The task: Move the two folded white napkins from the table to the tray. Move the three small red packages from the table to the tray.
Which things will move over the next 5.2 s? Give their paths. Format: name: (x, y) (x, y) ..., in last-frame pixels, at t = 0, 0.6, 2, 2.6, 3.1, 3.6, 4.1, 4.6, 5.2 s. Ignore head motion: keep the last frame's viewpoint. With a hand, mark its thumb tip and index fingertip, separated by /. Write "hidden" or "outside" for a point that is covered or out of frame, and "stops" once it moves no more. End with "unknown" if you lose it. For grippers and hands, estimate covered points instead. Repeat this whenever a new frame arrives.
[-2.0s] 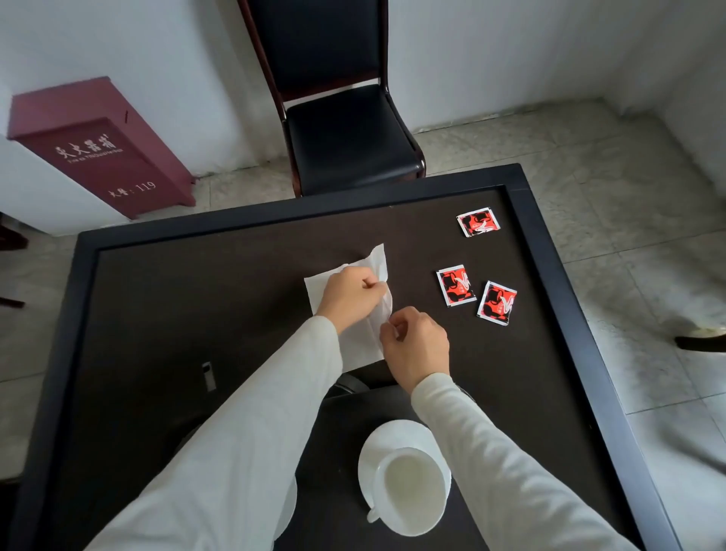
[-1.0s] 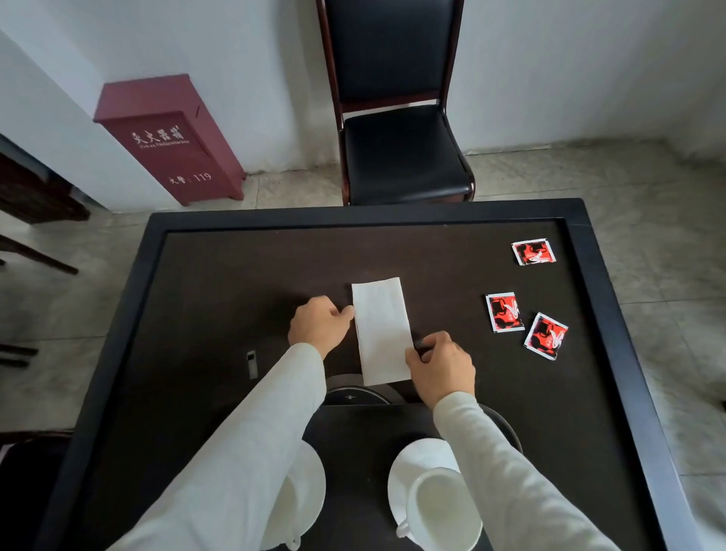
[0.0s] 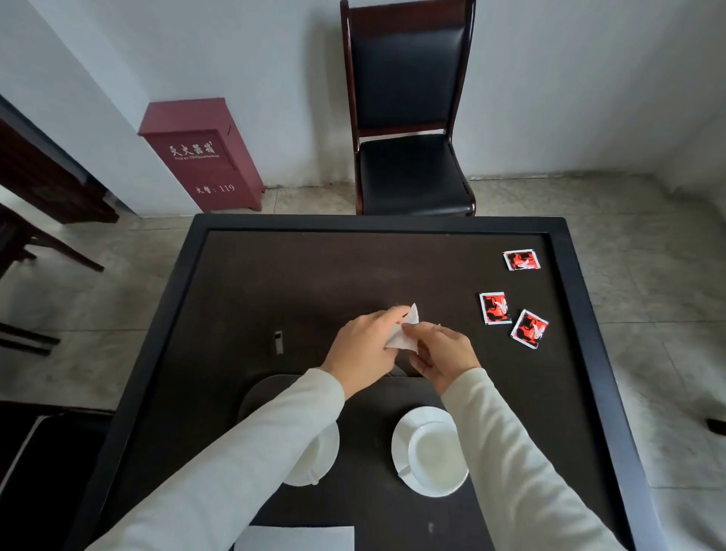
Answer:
folded white napkin: (404, 329) (373, 373) (318, 530) (320, 529) (320, 530) (323, 528) (323, 528) (323, 528) hidden
left hand: (396, 341)/(406, 304) (349, 391)/(366, 377) outside outside outside outside (231, 512)/(235, 530) (397, 432)/(394, 403) (515, 355)/(507, 338)
right hand: (403, 328)/(406, 327) (435, 392)/(428, 379) outside outside outside/(351, 548) outside (387, 537)/outside (494, 460)/(498, 435) (550, 373)/(553, 365)

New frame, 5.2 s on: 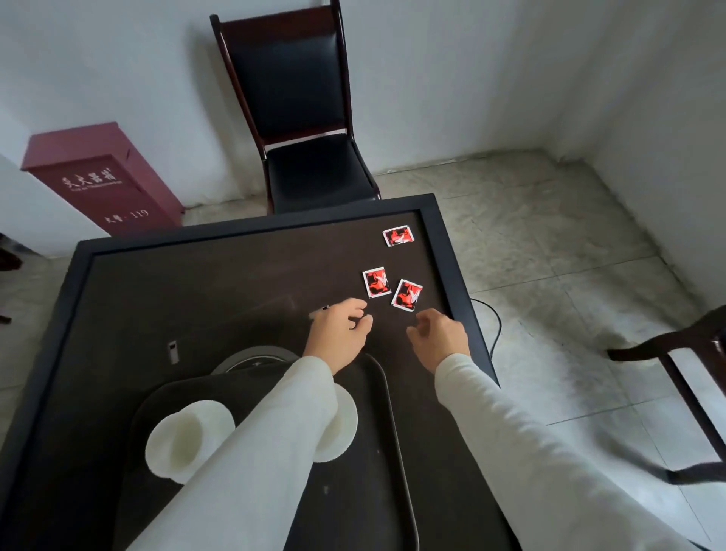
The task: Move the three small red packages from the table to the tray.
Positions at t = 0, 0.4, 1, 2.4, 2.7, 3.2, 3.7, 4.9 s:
small red packet: (406, 295) (406, 294) (408, 296) (330, 302) (327, 301) (327, 298) hidden hidden
small red packet: (377, 282) (377, 282) (377, 282) (376, 281) (378, 284) (365, 276) (344, 295) (347, 281)
left hand: (368, 315)/(365, 302) (378, 296)/(377, 287) (376, 300)/(375, 292) (333, 294)/(336, 287) (331, 294)/(333, 286) (333, 293)/(335, 284) (344, 287)/(348, 279) (347, 269)/(348, 261)
right hand: (411, 327)/(417, 320) (409, 291)/(426, 285) (402, 296)/(414, 286) (367, 283)/(378, 283) (373, 281)/(392, 280) (365, 275)/(370, 277) (343, 298)/(354, 297) (400, 234)/(412, 231)

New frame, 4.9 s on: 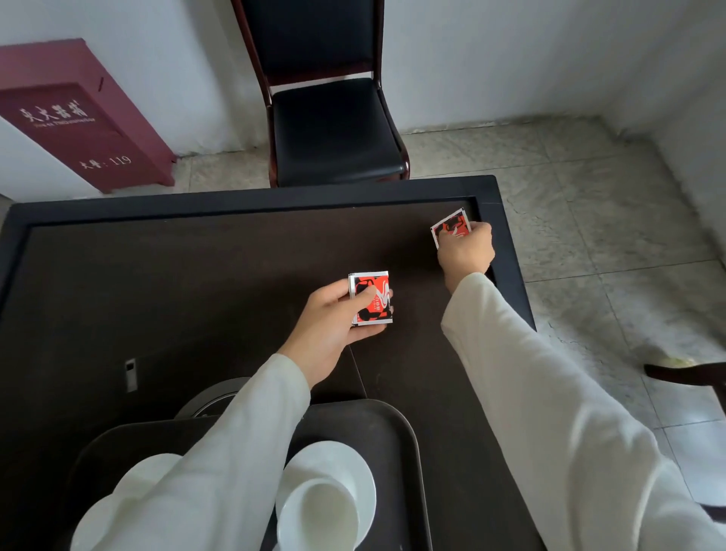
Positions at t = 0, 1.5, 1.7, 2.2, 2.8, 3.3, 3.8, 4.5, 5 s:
small red packet: (451, 227) (392, 497) outside outside outside outside outside outside outside
left hand: (376, 292)/(377, 278) (381, 464)/(417, 458) (394, 524)/(429, 526) outside outside outside outside outside outside
right hand: (449, 234)/(464, 230) (391, 537)/(423, 472) outside outside outside outside outside outside outside

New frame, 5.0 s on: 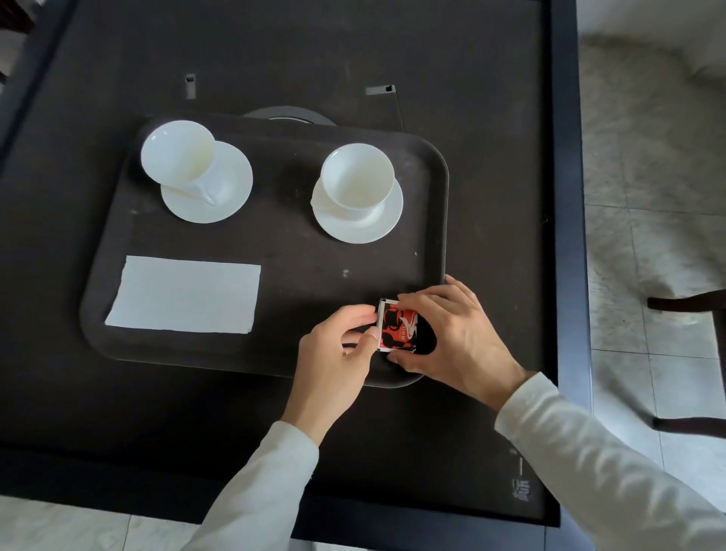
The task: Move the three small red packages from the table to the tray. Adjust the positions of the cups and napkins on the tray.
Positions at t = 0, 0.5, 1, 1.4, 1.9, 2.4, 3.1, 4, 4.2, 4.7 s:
left hand: (373, 332)/(378, 310) (304, 302)/(309, 279) (110, 162)/(115, 133) (140, 98)/(173, 116) (138, 108)/(169, 107) (113, 164)/(151, 156) (114, 180)/(142, 166) (117, 183)/(133, 163) (118, 182)/(137, 163) (144, 191)/(168, 190)
right hand: (393, 358)/(402, 303) (370, 309)/(386, 275) (187, 191)/(202, 169) (89, 186)/(157, 149) (119, 178)/(180, 147) (181, 117)/(215, 116) (178, 108)/(207, 106) (174, 113)/(208, 111) (170, 112)/(206, 108) (242, 84)/(260, 80)

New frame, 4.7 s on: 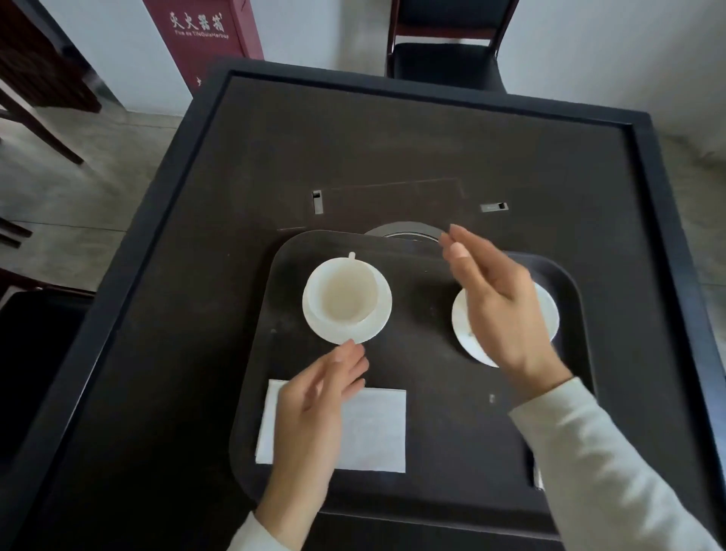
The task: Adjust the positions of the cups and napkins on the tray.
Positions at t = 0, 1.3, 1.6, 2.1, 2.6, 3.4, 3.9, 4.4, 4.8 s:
white teacup: (544, 311) (523, 314) stops
left hand: (354, 347)/(366, 340) (531, 326)/(498, 302) (510, 312)/(499, 284) (501, 301)/(507, 273) (503, 300)/(508, 273) (488, 307)/(483, 276) (473, 345)/(451, 314) (469, 347)/(455, 316) (384, 400)/(385, 367)
right hand: (456, 249)/(446, 232) (562, 288)/(540, 324) (557, 312)/(540, 326) (548, 332)/(535, 321) (548, 332)/(542, 321) (566, 333)/(549, 323) (544, 345)/(527, 341) (542, 346)/(534, 329) (507, 393)/(517, 363)

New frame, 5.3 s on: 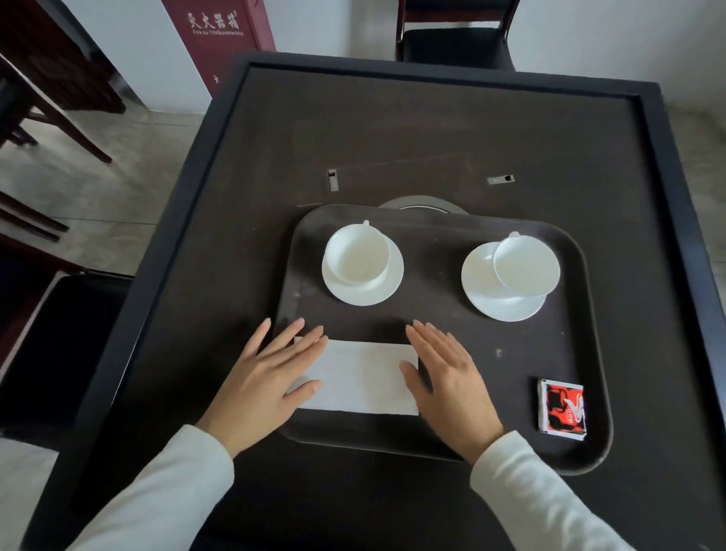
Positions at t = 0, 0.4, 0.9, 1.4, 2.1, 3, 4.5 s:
left hand: (319, 382)/(323, 339) (311, 394)/(322, 343) (306, 396)/(308, 339) (304, 401)/(306, 340) (530, 424)/(522, 389) (546, 417)/(533, 384) (548, 418)/(541, 389)
right hand: (406, 367)/(410, 331) (384, 395)/(388, 342) (395, 401)/(411, 343) (395, 403)/(413, 341) (563, 433)/(571, 360) (567, 439)/(567, 373) (569, 450)/(565, 372)

